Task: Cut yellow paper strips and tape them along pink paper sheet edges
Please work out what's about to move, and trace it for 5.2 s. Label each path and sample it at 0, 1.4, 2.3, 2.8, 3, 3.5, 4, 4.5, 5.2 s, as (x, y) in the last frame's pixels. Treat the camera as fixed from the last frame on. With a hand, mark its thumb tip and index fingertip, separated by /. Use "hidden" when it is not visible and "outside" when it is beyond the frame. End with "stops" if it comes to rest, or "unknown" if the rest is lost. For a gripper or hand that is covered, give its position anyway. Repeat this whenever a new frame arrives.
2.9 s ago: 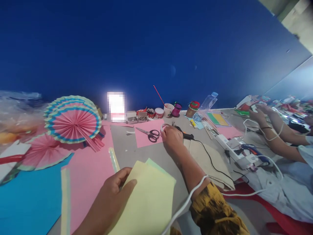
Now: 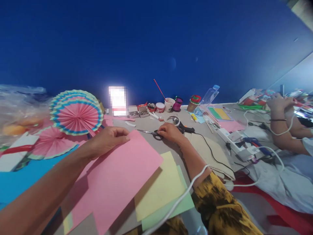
pink sheet with yellow striped edges: (78, 202) hidden (54, 174) stops
plain pink paper sheet: (122, 178) (157, 172) (142, 161) (136, 171) (137, 170) (137, 166) stops
black-handled scissors: (154, 134) (148, 131) stops
white tape roll: (173, 121) (173, 121) (173, 121) (173, 121) (173, 121) (172, 120) (154, 116) (134, 134) (140, 136)
right hand: (158, 132)/(157, 133) (160, 146)/(165, 146) (152, 135)/(156, 138) (152, 143)/(155, 145) (153, 143)/(155, 147) (171, 126)/(170, 124) (154, 126)/(152, 127) (136, 146)/(137, 147) (144, 142)/(144, 144)

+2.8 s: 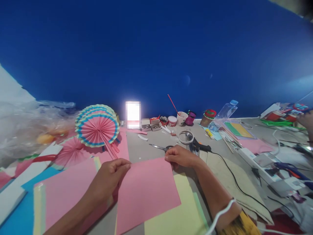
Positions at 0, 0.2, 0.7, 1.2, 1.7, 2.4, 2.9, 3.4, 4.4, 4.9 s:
white tape roll: (185, 137) (185, 137) (185, 136) (169, 132) (150, 151) (155, 153) (168, 152) (171, 152) stops
strip of white tape: hidden hidden hidden hidden (134, 164) (137, 161) (145, 161) (150, 160) stops
left hand: (132, 164)/(132, 170) (128, 163)/(130, 163) (144, 194)/(148, 187) (134, 168)/(133, 161) (126, 166)/(126, 173) (122, 166)/(122, 171) (129, 162)/(127, 165) (133, 162)/(134, 166) (129, 163)/(132, 164) (133, 163)/(132, 165)
right hand: (165, 160)/(168, 164) (166, 161)/(168, 166) (185, 141)/(184, 139) (168, 142)/(166, 143) (150, 164)/(150, 165) (157, 160)/(158, 161) (170, 157)/(170, 159) (171, 159)/(169, 158) (174, 160)/(168, 158) (176, 160)/(171, 157)

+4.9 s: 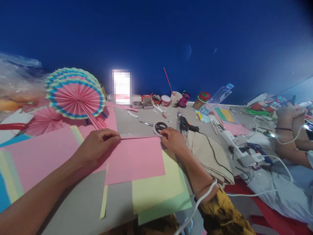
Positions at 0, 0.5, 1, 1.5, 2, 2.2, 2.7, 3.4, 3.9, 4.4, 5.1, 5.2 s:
white tape roll: (161, 129) (162, 129) (162, 130) (161, 129) (161, 129) (163, 127) (171, 118) (170, 113) stops
strip of white tape: (138, 136) (138, 137) (138, 136) (137, 136) (139, 139) (141, 139) (132, 139) (113, 139) (124, 135) (132, 143) (138, 135) (138, 135)
left hand: (120, 137)/(120, 140) (119, 137)/(117, 141) (115, 138)/(117, 141) (118, 138)/(117, 141) (119, 138)/(117, 143) (121, 144)/(120, 149) unknown
right hand: (164, 137)/(160, 135) (163, 137)/(160, 136) (162, 138)/(160, 137) (162, 137)/(160, 136) (164, 136)/(160, 135) (165, 133)/(162, 132) (179, 122)/(177, 123) (151, 119)/(147, 111) (147, 146)/(146, 144) (156, 142)/(154, 141) (161, 136)/(159, 132) (161, 136)/(160, 132)

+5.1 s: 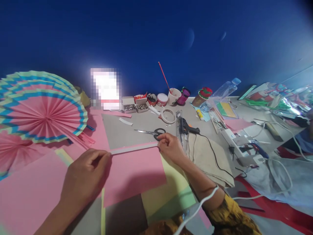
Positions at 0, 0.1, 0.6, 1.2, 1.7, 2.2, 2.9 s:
strip of white tape: (134, 148) (135, 148) (136, 147) (141, 165) (139, 161) (140, 161) (141, 163)
left hand: (107, 155)/(109, 160) (109, 155)/(110, 161) (110, 155)/(111, 160) (116, 178)/(120, 173) (116, 167)/(113, 174) (117, 167)/(115, 173) (117, 171)/(116, 176)
right hand: (160, 145)/(157, 140) (160, 144)/(158, 139) (161, 144)/(159, 141) (168, 156)/(165, 157) (168, 155)/(165, 156) (170, 157)/(164, 160) (171, 159)/(165, 163)

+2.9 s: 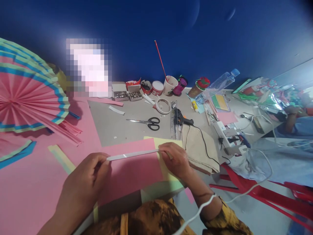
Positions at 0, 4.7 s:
strip of white tape: (133, 154) (124, 148)
left hand: (107, 162)/(106, 167) (98, 156)/(99, 157)
right hand: (163, 150)/(157, 153) (154, 142)/(153, 143)

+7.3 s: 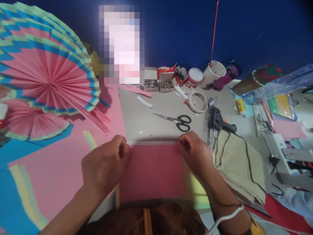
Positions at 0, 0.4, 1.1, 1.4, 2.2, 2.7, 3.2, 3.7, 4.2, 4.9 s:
plain pink paper sheet: (152, 173) (152, 173) (152, 173) (152, 173) (157, 172) (146, 165) (148, 167) stops
strip of white tape: (152, 142) (152, 142) (151, 143) (153, 144) (157, 143) (143, 140) (141, 142) stops
narrow yellow paper strip: (117, 198) (117, 198) (117, 198) (117, 198) (136, 196) (122, 200) (122, 207) stops
left hand: (124, 145)/(122, 153) (123, 144)/(122, 152) (120, 145)/(120, 153) (131, 153)/(134, 148) (154, 167)/(153, 148) (151, 161)/(149, 143) (151, 161)/(149, 144) (149, 159)/(146, 144) (147, 157)/(149, 142) (149, 168)/(156, 163)
right hand: (181, 143)/(180, 146) (181, 143)/(180, 146) (181, 142)/(180, 144) (180, 142)/(180, 143) (181, 141)/(179, 143) (183, 139)/(180, 132) (155, 157)/(159, 135) (172, 142)/(170, 136) (163, 139)/(165, 127) (164, 138)/(163, 135)

